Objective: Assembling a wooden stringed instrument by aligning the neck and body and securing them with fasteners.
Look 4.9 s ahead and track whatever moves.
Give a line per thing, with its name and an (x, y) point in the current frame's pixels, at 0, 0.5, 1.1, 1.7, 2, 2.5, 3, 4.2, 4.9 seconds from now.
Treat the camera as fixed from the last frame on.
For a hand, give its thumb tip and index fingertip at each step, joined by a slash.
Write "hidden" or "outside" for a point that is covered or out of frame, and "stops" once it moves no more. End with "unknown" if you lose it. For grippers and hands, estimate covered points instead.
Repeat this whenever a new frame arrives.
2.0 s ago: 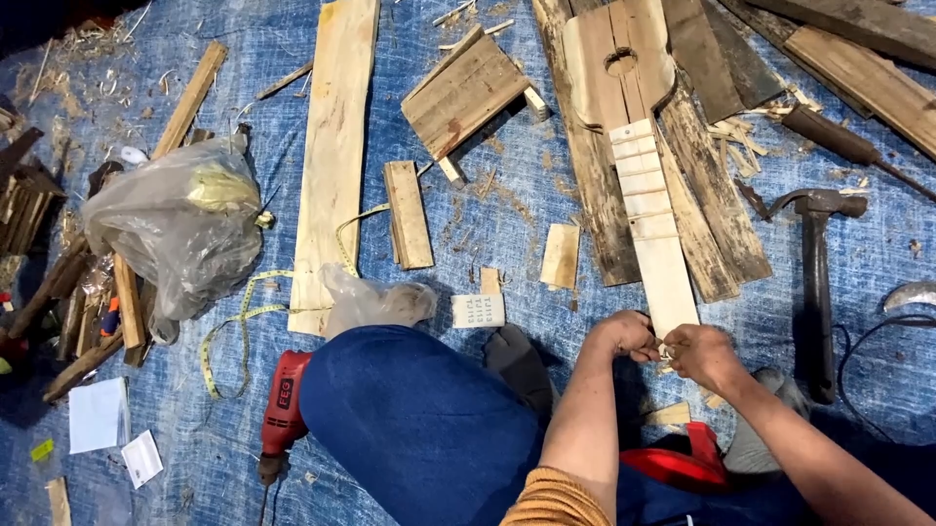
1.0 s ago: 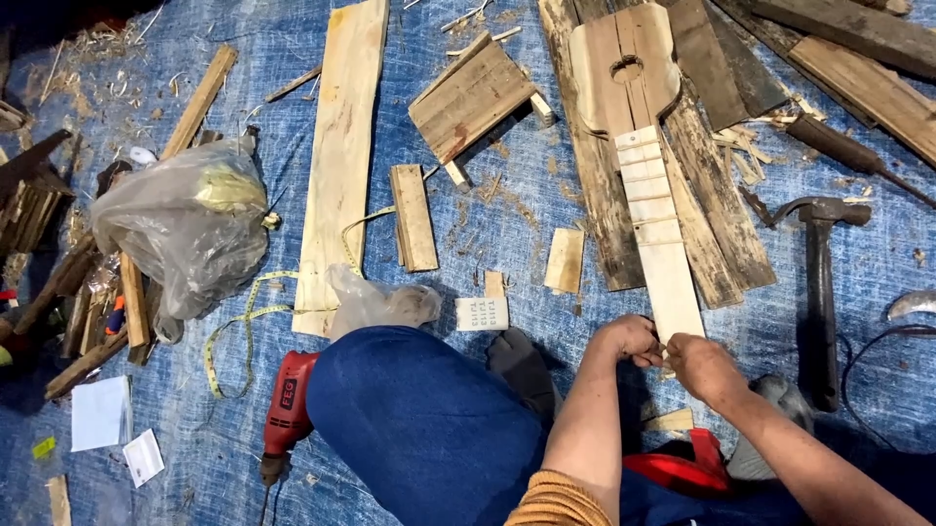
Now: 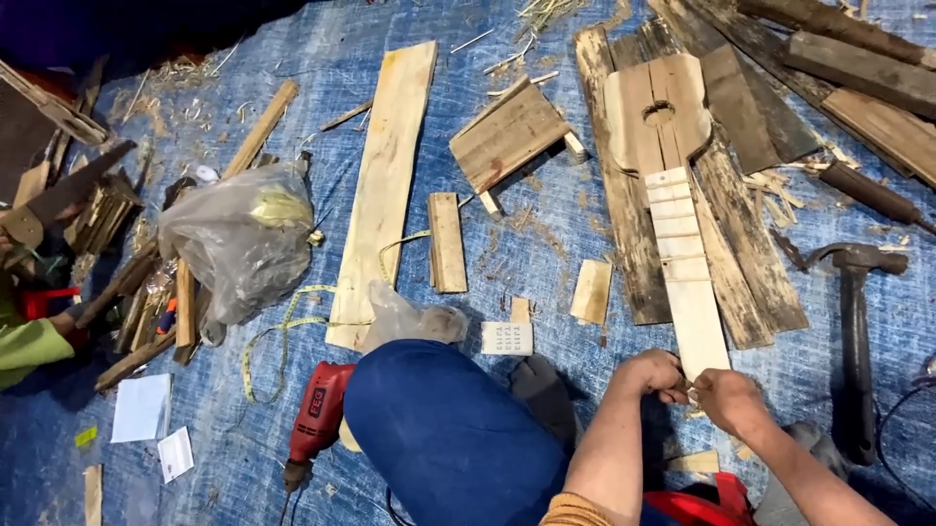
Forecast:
dark red sandpaper piece with white printed back: (506, 338) (506, 338) (506, 338) (506, 338) (506, 338) (505, 331) hidden (483, 295) (483, 295)
left hand: (678, 390)/(687, 391) (677, 389)/(685, 389) (677, 385)/(665, 374) (686, 371)/(670, 373) (678, 335)/(658, 356) (546, 331)/(498, 330) (506, 321)/(502, 317) (529, 199)/(522, 179) (563, 187)/(560, 141)
right hand: (703, 395)/(700, 392) (698, 395)/(697, 393) (697, 395)/(696, 396) (694, 386)/(697, 388) (696, 370)/(696, 373) (671, 361)/(664, 355) (668, 359)/(663, 355) outside (836, 27)/(815, 29)

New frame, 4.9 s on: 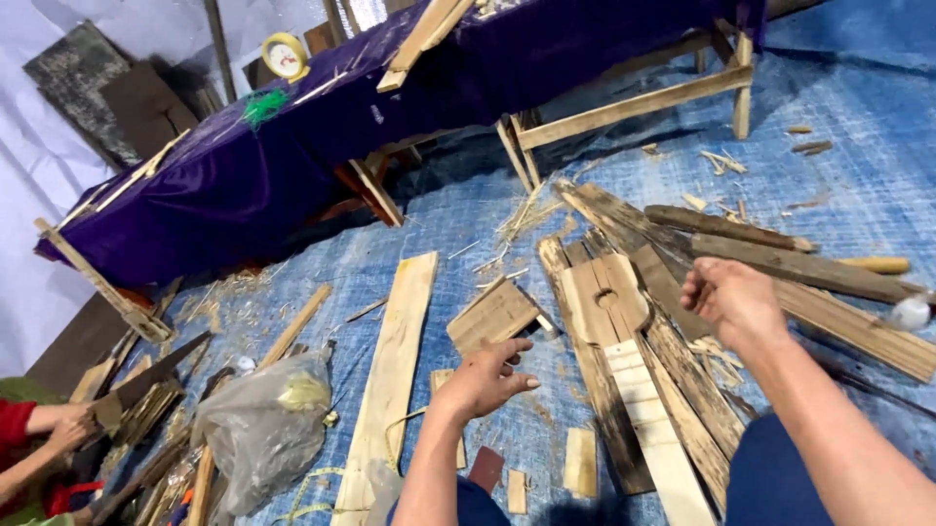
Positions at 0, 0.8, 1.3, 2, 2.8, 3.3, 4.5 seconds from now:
left hand: (531, 386)/(527, 346) (542, 383)/(537, 346) (623, 327)/(624, 313) (639, 310)/(636, 321) (651, 287)/(651, 305) (662, 304)/(659, 309) (673, 304)/(671, 314)
right hand: (710, 263)/(698, 264) (706, 290)/(698, 276) (643, 279)/(627, 293) (670, 288)/(656, 295) (670, 291)/(664, 285) (686, 292)/(678, 290) (684, 312)/(674, 306)

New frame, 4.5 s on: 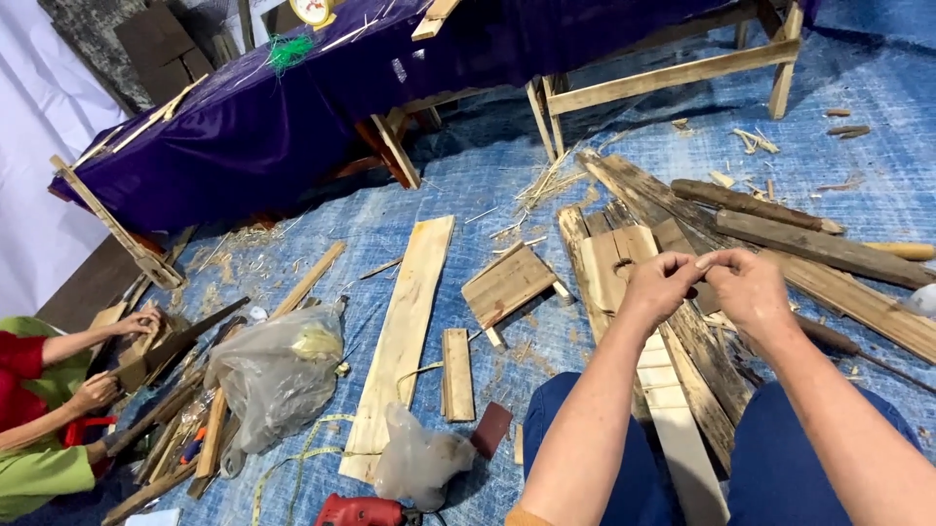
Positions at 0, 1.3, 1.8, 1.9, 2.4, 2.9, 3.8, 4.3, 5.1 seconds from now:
small wooden slatted bench-like assembly: (509, 286) (509, 286) (509, 286) (509, 286) (509, 286) (522, 279) (534, 226) (573, 251) (575, 299)
small wooden peg: (705, 263) (728, 275) hidden hidden hidden hidden hidden hidden hidden
left hand: (706, 264)/(701, 275) (723, 276)/(714, 292) (632, 286)/(633, 279) (578, 302)/(582, 300) (515, 318)/(528, 324) (511, 308)/(517, 306) (471, 241)/(484, 237) (485, 241)/(506, 236) (518, 295)/(525, 284)
right hand: (714, 275)/(703, 269) (745, 239)/(731, 259) (734, 243)/(720, 266) (732, 245)/(718, 268) (724, 264)/(709, 288) (684, 281)/(674, 306) (709, 242)/(688, 266) (705, 247)/(666, 274) (673, 325)/(662, 279)

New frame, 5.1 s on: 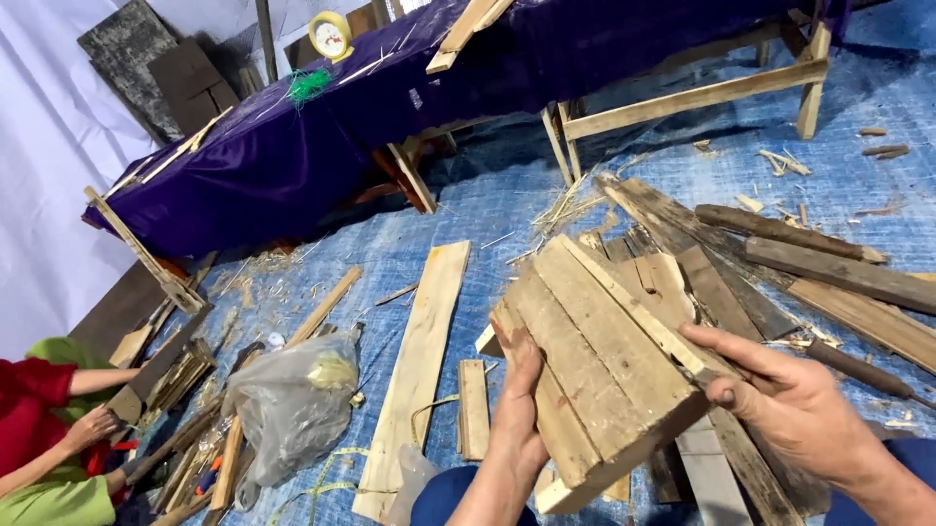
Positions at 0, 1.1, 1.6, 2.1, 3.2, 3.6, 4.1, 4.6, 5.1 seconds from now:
small wooden slatted bench-like assembly: (597, 365) (657, 382) (660, 408) (647, 440) (656, 446) (671, 446) (648, 470) (654, 490) (633, 501)
left hand: (532, 352)/(539, 335) (590, 367)/(635, 397) (605, 447)/(612, 383) (631, 483)/(643, 421) (639, 494)/(650, 442) (637, 504)/(652, 449) outside/(656, 443) outside/(679, 479) outside/(678, 483)
right hand: (708, 393)/(691, 338) (683, 436)/(672, 406) (716, 479)/(701, 449) (733, 513)/(713, 469) outside/(719, 495) outside/(732, 486) (847, 515)/(802, 476) (871, 516)/(833, 485) outside

